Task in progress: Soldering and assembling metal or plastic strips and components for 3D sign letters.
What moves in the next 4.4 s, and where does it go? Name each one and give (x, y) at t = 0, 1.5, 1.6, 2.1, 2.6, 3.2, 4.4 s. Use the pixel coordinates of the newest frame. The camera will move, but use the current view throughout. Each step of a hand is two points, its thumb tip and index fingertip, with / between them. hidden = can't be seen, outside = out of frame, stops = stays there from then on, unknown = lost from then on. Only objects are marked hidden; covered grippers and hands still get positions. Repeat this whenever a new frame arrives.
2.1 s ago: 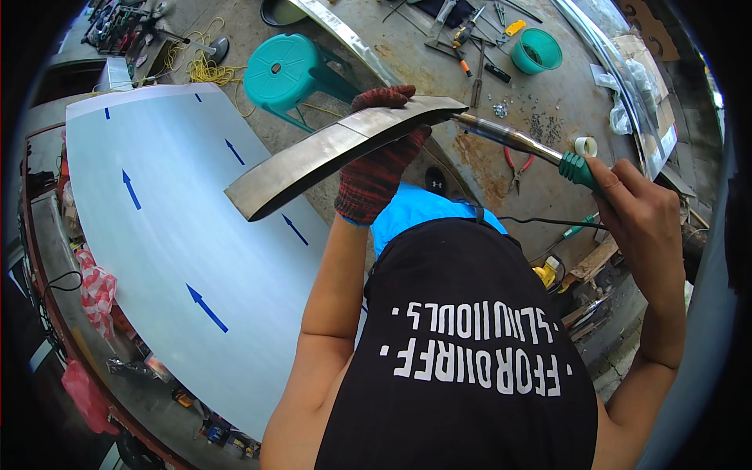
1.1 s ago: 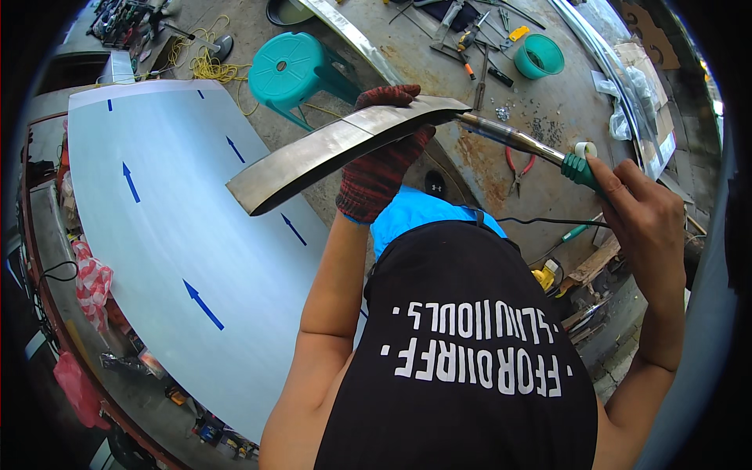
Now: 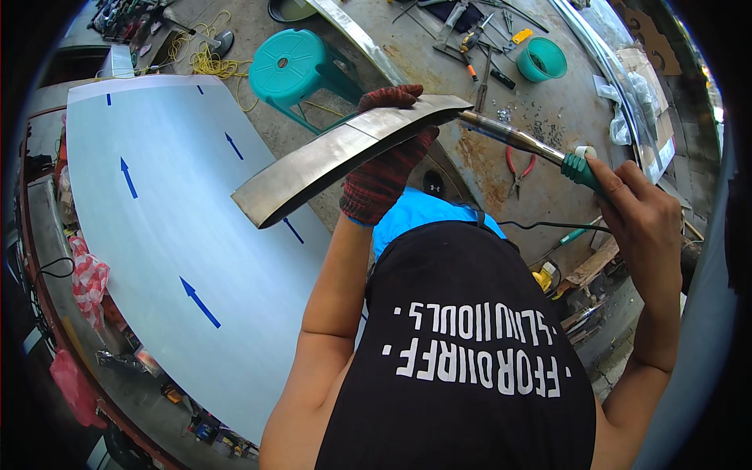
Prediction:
curved metal sign letter piece: (347, 149) (330, 150) (332, 150) (380, 146) (441, 138) (463, 131) (422, 175)
green-handled soldering iron: (550, 154) (577, 156) (602, 146) (636, 168) (604, 198) (592, 212) (587, 206)
left hand: (438, 129)/(412, 97) (402, 128)/(375, 103) (398, 132)/(368, 104) (410, 161)/(383, 124) (446, 150)/(433, 118) (478, 145)/(460, 109) (471, 171)/(463, 140)
right hand: (609, 198)/(593, 158) (642, 227)/(642, 184) (649, 233)/(651, 195) (628, 210)/(631, 200) (588, 219)/(592, 221) (571, 221)/(576, 227) (522, 177)/(529, 169)

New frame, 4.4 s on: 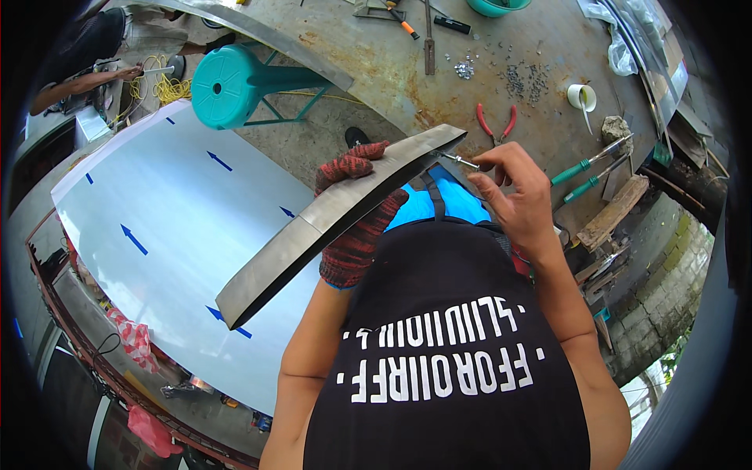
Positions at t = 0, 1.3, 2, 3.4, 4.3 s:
curved metal sign letter piece: (341, 214) (350, 216) (361, 176) (365, 197) (380, 173)
left hand: (403, 185)/(382, 153) (319, 217)/(353, 159) (370, 215)/(336, 130) (363, 228)/(364, 164) (372, 240)/(364, 152)
right hand: (475, 173)/(485, 159) (471, 136)/(477, 134) (493, 114)/(511, 81) (443, 115)/(448, 106) (488, 124)/(494, 108)

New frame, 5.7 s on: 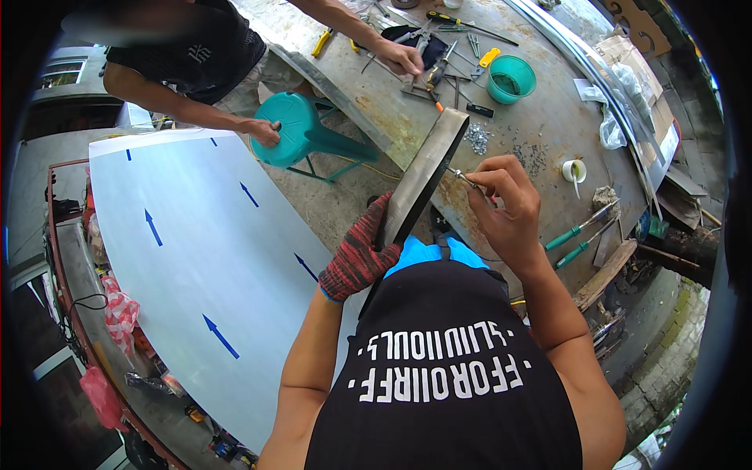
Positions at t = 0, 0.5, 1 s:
right hand: (472, 187)/(474, 179) (468, 179)/(471, 170) (463, 173)/(466, 165)

